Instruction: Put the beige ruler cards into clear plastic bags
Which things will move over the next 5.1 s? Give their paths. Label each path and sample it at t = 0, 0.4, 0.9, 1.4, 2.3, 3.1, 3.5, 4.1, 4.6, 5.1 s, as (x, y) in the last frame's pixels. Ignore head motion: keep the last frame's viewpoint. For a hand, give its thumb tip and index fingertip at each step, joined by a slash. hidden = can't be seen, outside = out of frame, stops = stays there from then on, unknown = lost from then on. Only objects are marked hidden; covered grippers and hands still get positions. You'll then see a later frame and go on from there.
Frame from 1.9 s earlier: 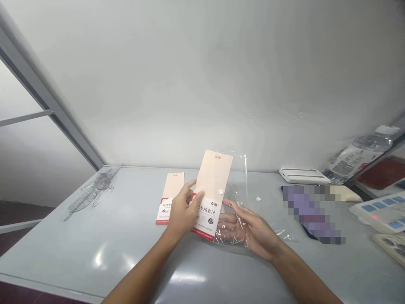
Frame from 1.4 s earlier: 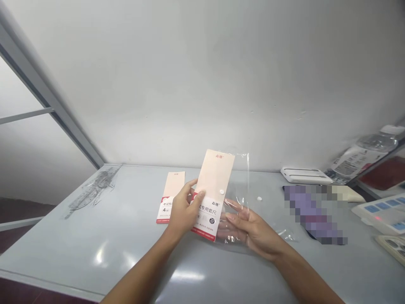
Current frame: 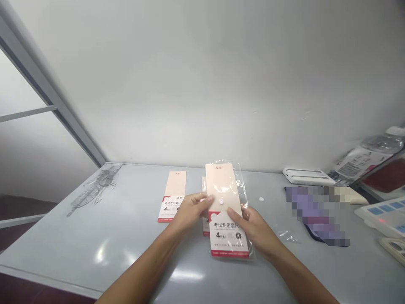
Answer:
beige ruler card: (225, 209) (229, 215) (224, 203) (224, 204) (233, 231) stops
beige ruler card: (173, 196) (173, 196) (173, 196) (173, 196) (173, 196) (174, 198) (174, 198) (175, 198) (217, 205) (217, 210)
clear plastic snap bag: (230, 209) (230, 215) (224, 202) (223, 203) (219, 212) stops
clear plastic snap bag: (271, 211) (271, 211) (271, 211) (271, 211) (271, 211) (269, 209) (250, 201) (251, 200) (255, 202) (251, 200)
left hand: (215, 198)/(216, 207) (219, 204)/(217, 213) (211, 194)/(212, 203) (217, 199)/(218, 208) (202, 192)/(195, 187) (181, 201)/(165, 192) (180, 202)/(166, 196) (182, 208)/(168, 199) (213, 204)/(214, 187) (217, 208)/(213, 186)
right hand: (230, 208)/(221, 203) (232, 205)/(225, 198) (230, 209)/(220, 203) (231, 209)/(220, 201) (242, 203)/(244, 204) (261, 196)/(269, 200) (247, 198)/(256, 206) (247, 196)/(253, 204) (251, 195)/(251, 179) (254, 195)/(252, 178)

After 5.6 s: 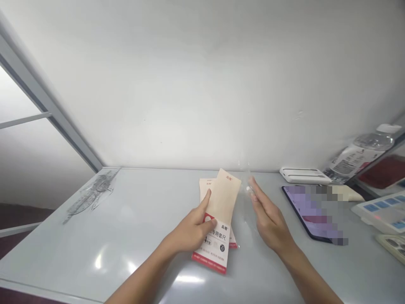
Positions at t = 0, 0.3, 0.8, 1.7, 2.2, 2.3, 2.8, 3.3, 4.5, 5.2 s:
beige ruler card: (219, 220) (213, 205) (214, 204) (211, 195) (220, 204) (219, 207) (229, 214) (231, 216) (220, 216) (207, 210)
clear plastic snap bag: (249, 201) (248, 201) (247, 202) (233, 203) (230, 208) (227, 211) (230, 214) (231, 215) (220, 214) (207, 210)
left hand: (217, 219)/(207, 191) (213, 208)/(211, 190) (212, 205)/(211, 187) (206, 199)/(202, 183) (206, 196)/(206, 187) (211, 199)/(217, 200) (221, 216)/(210, 220) (218, 210)/(214, 217) (216, 206)/(216, 220) (197, 195)/(189, 194)
right hand: (252, 195)/(252, 178) (260, 194)/(247, 178) (261, 190)/(243, 178) (238, 199)/(224, 193) (225, 210)/(211, 209) (225, 212)/(212, 214) (228, 212)/(218, 212) (226, 213)/(216, 209) (222, 221)/(216, 221) (234, 204)/(231, 199)

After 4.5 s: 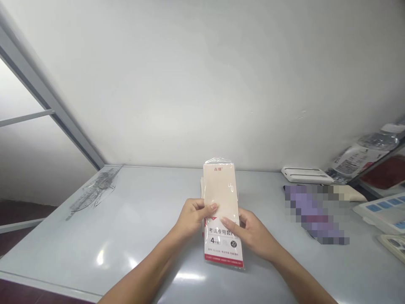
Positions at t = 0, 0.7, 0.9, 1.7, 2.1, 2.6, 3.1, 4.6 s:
beige ruler card: (222, 214) (208, 208) (208, 208) (224, 204) (225, 212) (226, 219) (223, 216) (216, 197)
clear plastic snap bag: (222, 212) (208, 208) (208, 208) (224, 204) (225, 212) (227, 219) (223, 216) (236, 199)
left hand: (217, 204)/(218, 217) (199, 193)/(190, 192) (193, 189)/(187, 197) (212, 199)/(211, 205) (215, 211)/(217, 204) (214, 212)/(217, 218) (210, 207)/(214, 212) (201, 190)/(203, 198)
right hand: (224, 219)/(218, 219) (236, 202)/(233, 197) (233, 206)/(229, 203) (230, 207)/(223, 207) (228, 214)/(222, 217) (226, 220)/(225, 231) unknown

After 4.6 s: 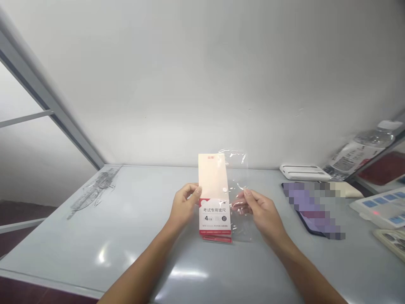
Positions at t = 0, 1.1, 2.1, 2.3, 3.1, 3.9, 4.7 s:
beige ruler card: hidden (215, 201) (229, 219) (230, 220) (226, 218) (224, 207) (230, 204)
beige ruler card: (214, 195) (178, 199) stops
clear plastic snap bag: hidden (215, 201) (229, 219) (230, 219) (226, 218) (224, 207) (230, 204)
clear plastic snap bag: (234, 196) (252, 202) (252, 202) (252, 202) (252, 202) (252, 202) hidden
left hand: (200, 188)/(202, 196) (203, 203)/(205, 206) (217, 214)/(222, 210) (217, 215)/(218, 218) (214, 214)/(213, 224) (209, 199)/(211, 190) (214, 199)/(218, 203)
right hand: (247, 190)/(237, 197) (232, 201)/(232, 204) (229, 222)/(227, 230) (231, 224)/(232, 232) (228, 223)/(227, 233) (225, 211)/(218, 213) (233, 198)/(224, 196)

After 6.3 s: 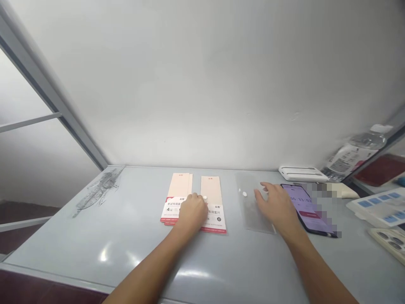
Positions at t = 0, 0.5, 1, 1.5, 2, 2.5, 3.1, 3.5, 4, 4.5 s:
beige ruler card: (213, 203) (224, 204) (228, 210) (232, 210) (229, 211) (224, 212) (237, 201) (234, 201) (230, 204) (233, 200)
clear plastic snap bag: (213, 203) (224, 203) (229, 209) (233, 209) (228, 210) (224, 211) (237, 199) (235, 198) (229, 202) (231, 200)
left hand: (204, 204)/(203, 212) (213, 205)/(217, 198) (217, 211)/(222, 202) (215, 212)/(221, 216) unknown
right hand: (257, 191)/(260, 185) (226, 203)/(222, 205) (226, 210)/(229, 223) (228, 214)/(230, 226) (229, 215)/(231, 226) (225, 215)/(226, 226) (231, 201)/(228, 211) (229, 202)/(224, 209) (232, 201)/(226, 204) (234, 199)/(228, 203)

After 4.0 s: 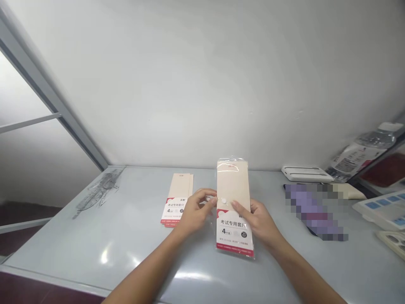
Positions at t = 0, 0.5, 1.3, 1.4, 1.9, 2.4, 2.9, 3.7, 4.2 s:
beige ruler card: (234, 208) (236, 205) (236, 205) (236, 205) (236, 205) (235, 205) (220, 200) (182, 198) (180, 197)
clear plastic snap bag: (232, 206) (234, 205) (234, 205) (234, 205) (234, 205) (234, 205) (241, 201) (259, 204) (262, 206)
left hand: (217, 199)/(220, 198) (219, 201)/(221, 197) (218, 199)/(222, 198) (218, 200)/(222, 198) (218, 200)/(222, 199) (219, 201)/(220, 199) (209, 192)/(207, 201) (183, 183)/(177, 189) (185, 199)/(172, 194)
right hand: (234, 203)/(228, 206) (237, 200)/(230, 204) (236, 202)/(230, 205) (236, 202)/(230, 205) (236, 202)/(230, 203) (236, 202)/(230, 205) (243, 194)/(239, 207) (270, 190)/(273, 191) (259, 201)/(274, 211)

